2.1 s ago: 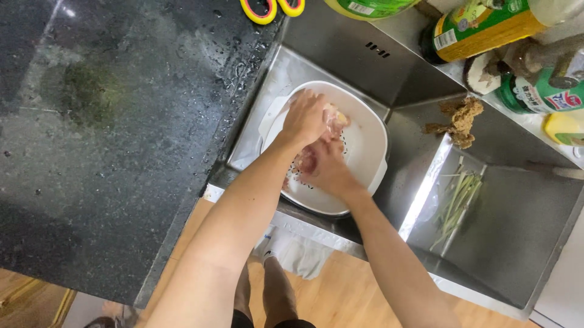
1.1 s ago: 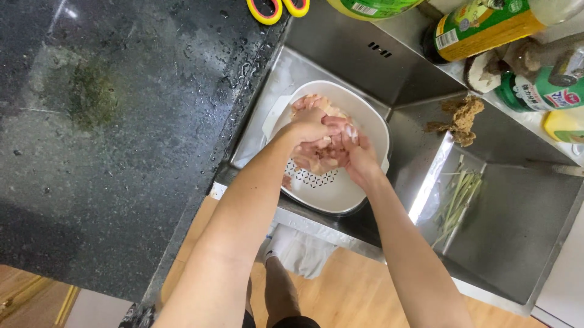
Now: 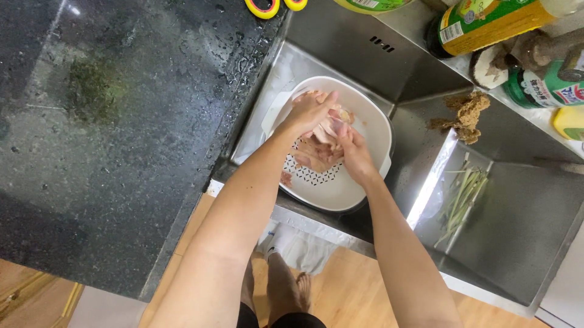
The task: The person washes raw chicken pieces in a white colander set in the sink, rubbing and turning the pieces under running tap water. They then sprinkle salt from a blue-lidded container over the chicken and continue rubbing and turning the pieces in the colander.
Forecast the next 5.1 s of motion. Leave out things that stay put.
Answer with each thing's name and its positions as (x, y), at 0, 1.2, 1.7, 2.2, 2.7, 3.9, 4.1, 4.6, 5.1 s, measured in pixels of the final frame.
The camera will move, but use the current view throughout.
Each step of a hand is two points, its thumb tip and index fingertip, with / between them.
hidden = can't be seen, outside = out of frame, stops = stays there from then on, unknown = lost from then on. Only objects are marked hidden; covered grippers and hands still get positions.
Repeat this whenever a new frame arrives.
raw chicken pieces: (322, 135) (324, 134) (322, 134) (323, 135) (329, 134) (324, 133) (324, 133) (331, 128) (336, 129)
left hand: (337, 95)/(328, 109) (323, 115)/(327, 102) (332, 108)/(331, 103) (331, 110)/(325, 104) (342, 122)/(322, 120) (334, 107)/(333, 107) (330, 106)/(334, 97) (335, 107)/(335, 104) (345, 99)/(339, 133)
right hand: (338, 129)/(333, 126) (340, 125)/(338, 113) (340, 123)/(332, 131) (346, 123)/(337, 123) (377, 110)/(369, 122) (356, 125)/(363, 115) (343, 132)/(353, 119) (321, 146)/(321, 134) (349, 127)/(350, 129)

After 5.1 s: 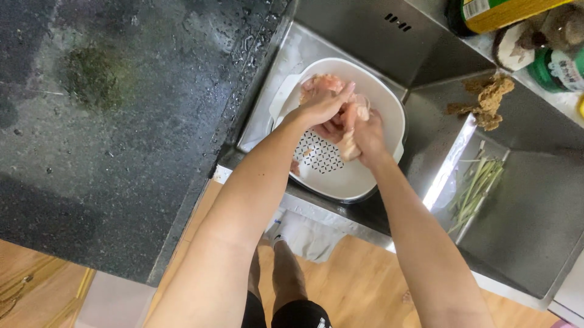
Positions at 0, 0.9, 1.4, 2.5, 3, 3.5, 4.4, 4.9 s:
raw chicken pieces: (343, 115) (341, 119) (337, 112) (340, 114) (339, 114) (330, 115) (320, 124) (306, 134)
left hand: (353, 83)/(346, 119) (348, 86)/(338, 96) (350, 109)/(348, 101) (341, 97)/(336, 91) (335, 89)/(332, 90) (329, 120)/(338, 77) (329, 97)/(331, 84) (319, 99)/(319, 86)
right hand: (357, 113)/(358, 115) (357, 106)/(337, 120) (340, 118)/(334, 103) (307, 163)/(307, 139) (300, 143)/(301, 134) (332, 125)/(345, 86) (316, 134)/(325, 94) (309, 153)/(304, 118)

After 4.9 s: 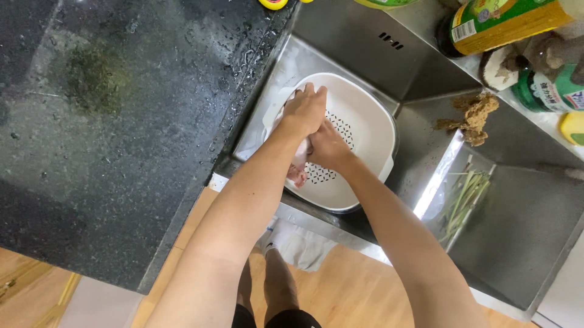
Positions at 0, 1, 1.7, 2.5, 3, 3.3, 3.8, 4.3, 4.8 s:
raw chicken pieces: (306, 141) (320, 153) (325, 161) (323, 151) (322, 158) (322, 159) (326, 151) (329, 152) (324, 154)
left hand: (319, 108)/(319, 96) (322, 109)/(329, 87) (322, 109)/(325, 95) (325, 130)/(320, 111) (328, 129)/(319, 133) (327, 132)/(324, 136) (324, 109)/(327, 117) (338, 116)/(330, 110) (336, 118)/(326, 114)
right hand: (307, 160)/(303, 126) (291, 170)/(283, 147) (309, 161)/(302, 147) (329, 127)/(331, 116) (334, 125)/(330, 137) (321, 158)/(334, 134) (343, 123)/(339, 128) (319, 152)/(346, 132) (323, 137)/(329, 128)

